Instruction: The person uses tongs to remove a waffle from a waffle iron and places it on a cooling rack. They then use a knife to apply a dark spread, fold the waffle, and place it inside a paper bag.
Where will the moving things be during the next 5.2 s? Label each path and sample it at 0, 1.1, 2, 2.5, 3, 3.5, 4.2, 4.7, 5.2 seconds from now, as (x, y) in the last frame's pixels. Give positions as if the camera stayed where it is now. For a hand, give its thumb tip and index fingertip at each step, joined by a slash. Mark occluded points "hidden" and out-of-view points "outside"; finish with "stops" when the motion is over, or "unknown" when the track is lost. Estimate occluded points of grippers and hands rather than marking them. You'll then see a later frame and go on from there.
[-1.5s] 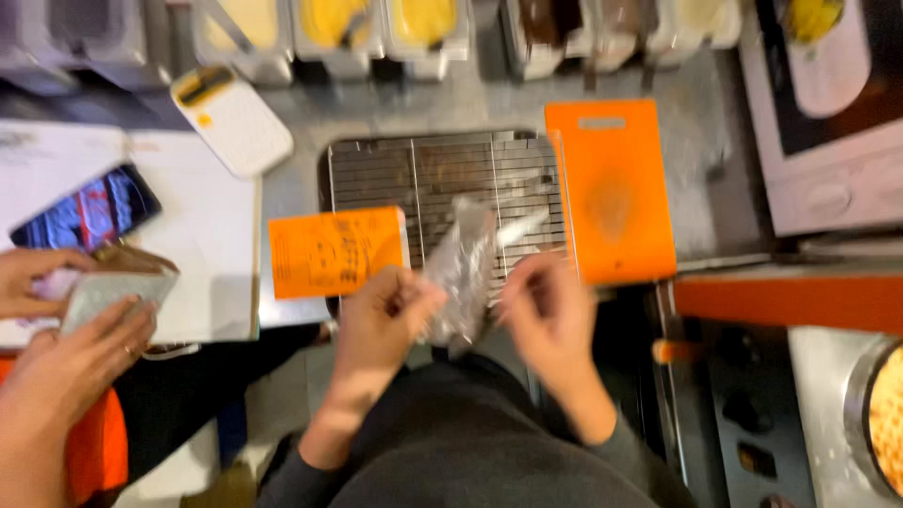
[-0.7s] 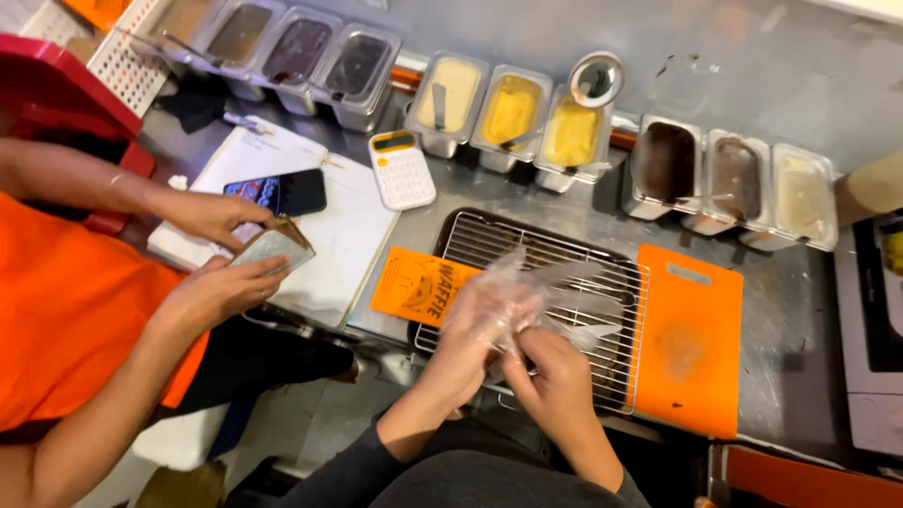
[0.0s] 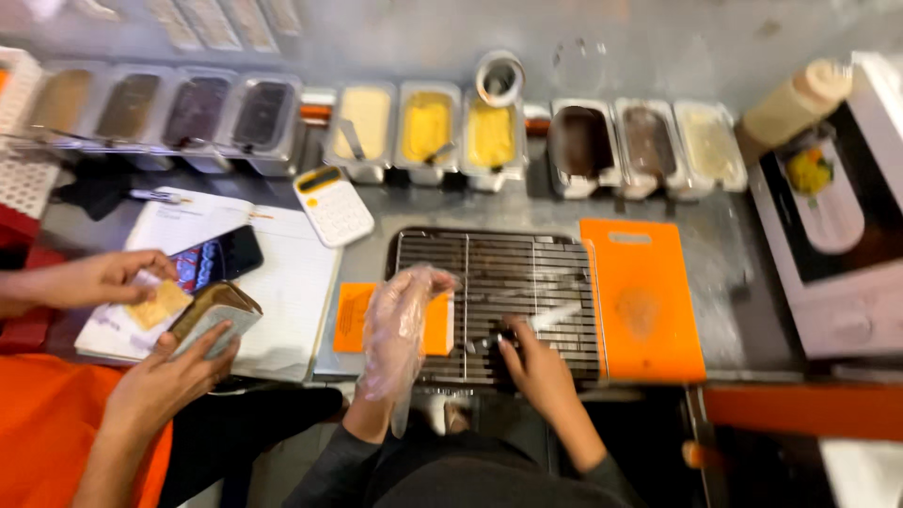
slotted metal tongs: (519, 279) (519, 279) outside outside outside outside outside outside outside
black-handled knife: (531, 326) (562, 302) (611, 298) (604, 308) hidden hidden hidden (561, 257) (561, 257)
left hand: (421, 271)/(445, 274) (509, 285)/(509, 292) (631, 305)/(618, 293) (666, 261)/(659, 262) (722, 232)/(758, 212) (722, 233)/(726, 211) (826, 319)/(813, 313) outside outside
right hand: (500, 342)/(505, 320) (604, 264)/(608, 234) outside outside outside outside outside outside outside

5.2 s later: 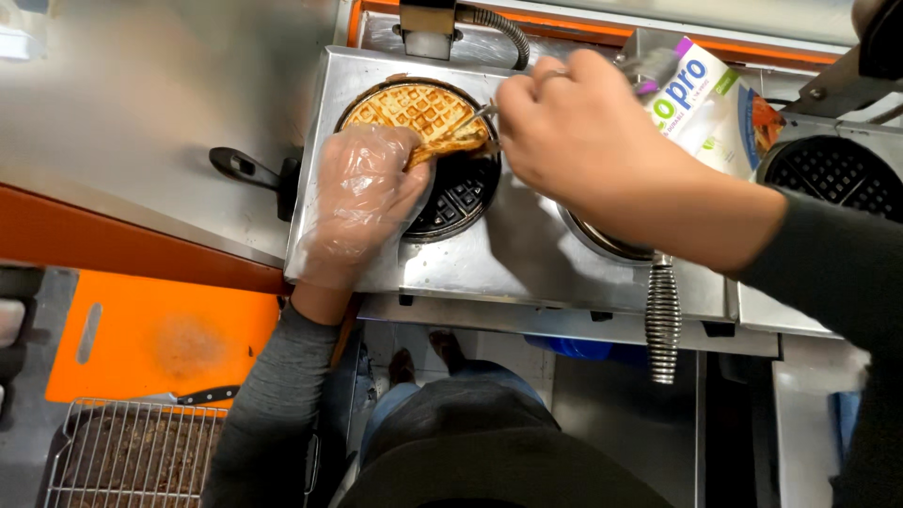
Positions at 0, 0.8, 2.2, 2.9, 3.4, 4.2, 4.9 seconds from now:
round golden waffle: (415, 124) (444, 97) outside outside outside outside outside
slotted metal tongs: (487, 116) (533, 87) outside outside outside outside outside
left hand: (429, 166)/(419, 144) (427, 136)/(409, 88) outside/(247, 446) outside outside outside outside
right hand: (554, 138)/(544, 119) (564, 112)/(561, 85) outside outside outside outside outside

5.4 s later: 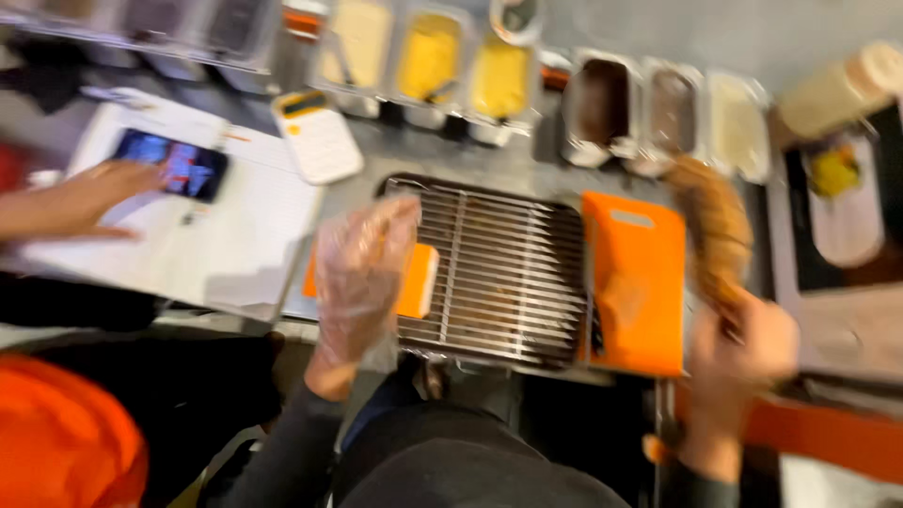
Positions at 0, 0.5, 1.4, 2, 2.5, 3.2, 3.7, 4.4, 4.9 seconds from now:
round golden waffle: (713, 233) (518, 276) (507, 280) (461, 312) (525, 284) (530, 336) (582, 250) (448, 301) (483, 271)
slotted metal tongs: (720, 282) (559, 289) (530, 306) (503, 319) (554, 305) (546, 353) (594, 290) (483, 307) (510, 281)
left hand: (407, 227)/(407, 206) (345, 285)/(340, 264) (399, 250)/(401, 232) (403, 236)/(408, 227) (503, 242)/(483, 189) (515, 327)/(528, 318) (413, 212)/(414, 184) (353, 252)/(351, 239) (345, 260)/(344, 257)
right hand: (714, 307)/(720, 313) (573, 316)/(580, 301) (547, 337)/(556, 328) (530, 344)/(540, 338) (564, 339)/(575, 327) (533, 363)/(535, 332) (590, 306)/(600, 307) (509, 330)/(515, 322) (540, 310)/(552, 308)

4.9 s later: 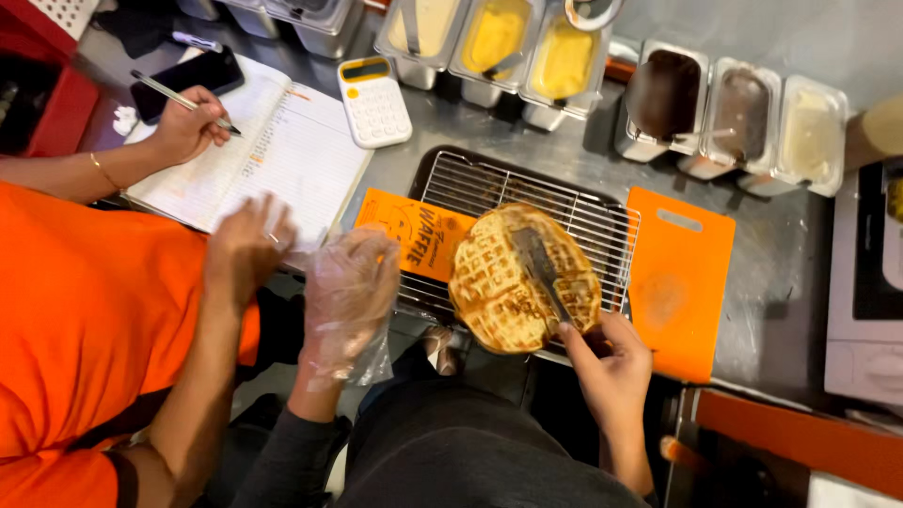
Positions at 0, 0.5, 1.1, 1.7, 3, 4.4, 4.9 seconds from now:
round golden waffle: (523, 279) (525, 289) (551, 294) (606, 260) (633, 274) (537, 290) (535, 296)
slotted metal tongs: (550, 294) (554, 300) (583, 313) (650, 285) (667, 301) (561, 303) (557, 310)
left hand: (394, 253)/(393, 250) (410, 249)/(408, 252) (445, 261)/(437, 264) (425, 257)/(424, 254) (515, 278)/(520, 235) (447, 244)/(436, 275) (426, 244)/(432, 238)
right hand: (578, 328)/(590, 328) (573, 339)/(582, 328) (600, 345)/(609, 337) (663, 319)/(672, 321) (674, 330)/(686, 339) (594, 339)/(602, 343) (589, 342)/(595, 337)

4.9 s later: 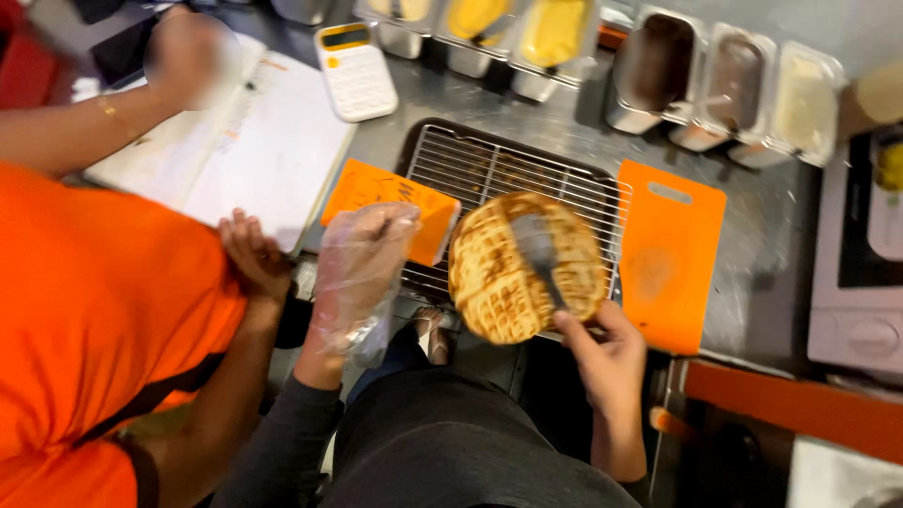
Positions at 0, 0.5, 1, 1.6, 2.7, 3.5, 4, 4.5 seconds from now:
round golden waffle: (526, 268) (539, 265) (515, 263) (529, 251) (535, 265) (779, 247) (736, 253) (740, 242)
slotted metal tongs: (549, 282) (567, 280) (549, 283) (553, 267) (565, 285) (733, 279) (707, 279) (716, 273)
orange paper waffle bag: (391, 210) (391, 210) (391, 210) (391, 210) (391, 210) (386, 207) (369, 194) (362, 148)
left hand: (408, 220)/(414, 212) (443, 212)/(444, 213) (451, 202)/(452, 194) (460, 203)/(479, 184) (440, 202)/(445, 191) (382, 189)/(374, 165) (366, 161)/(367, 157) (362, 137)/(360, 134)
right hand: (582, 314)/(588, 308) (598, 314)/(602, 305) (587, 316)/(593, 317) (561, 306)/(563, 304) (593, 322)/(605, 321) (715, 303)/(729, 308) (689, 309)/(703, 309) (707, 303)/(721, 309)

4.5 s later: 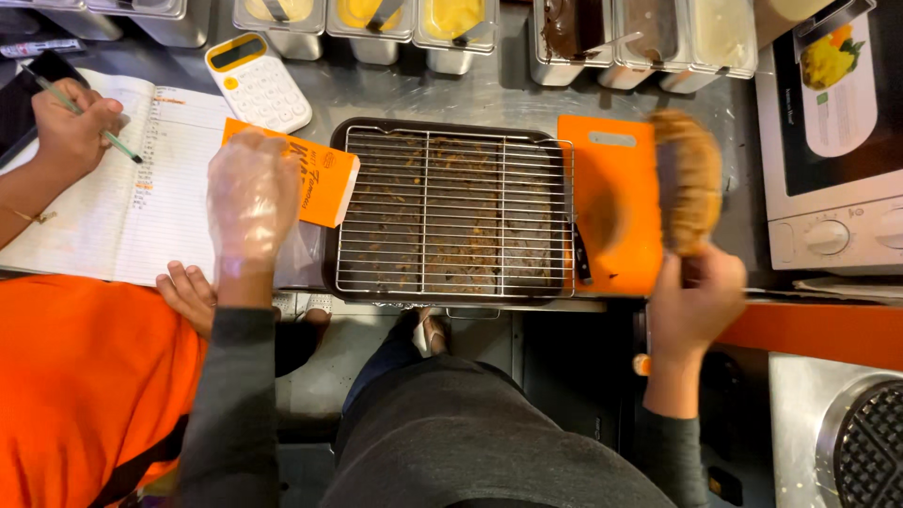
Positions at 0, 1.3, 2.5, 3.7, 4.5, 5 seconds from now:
round golden waffle: (687, 183) (469, 219) (453, 229) (446, 221) stops
slotted metal tongs: (670, 219) (507, 259) (483, 256) (508, 188) (504, 169) (557, 258)
left hand: (289, 162)/(287, 159) (429, 204)/(433, 189) (382, 195)/(409, 185) (442, 207)/(425, 159) (442, 209)/(425, 160) (449, 199)/(434, 151)
right hand: (667, 250)/(681, 253) (513, 285)/(507, 273) (488, 280)/(497, 288) (518, 200)/(516, 182) (523, 182)/(519, 169) (557, 276)/(562, 264)

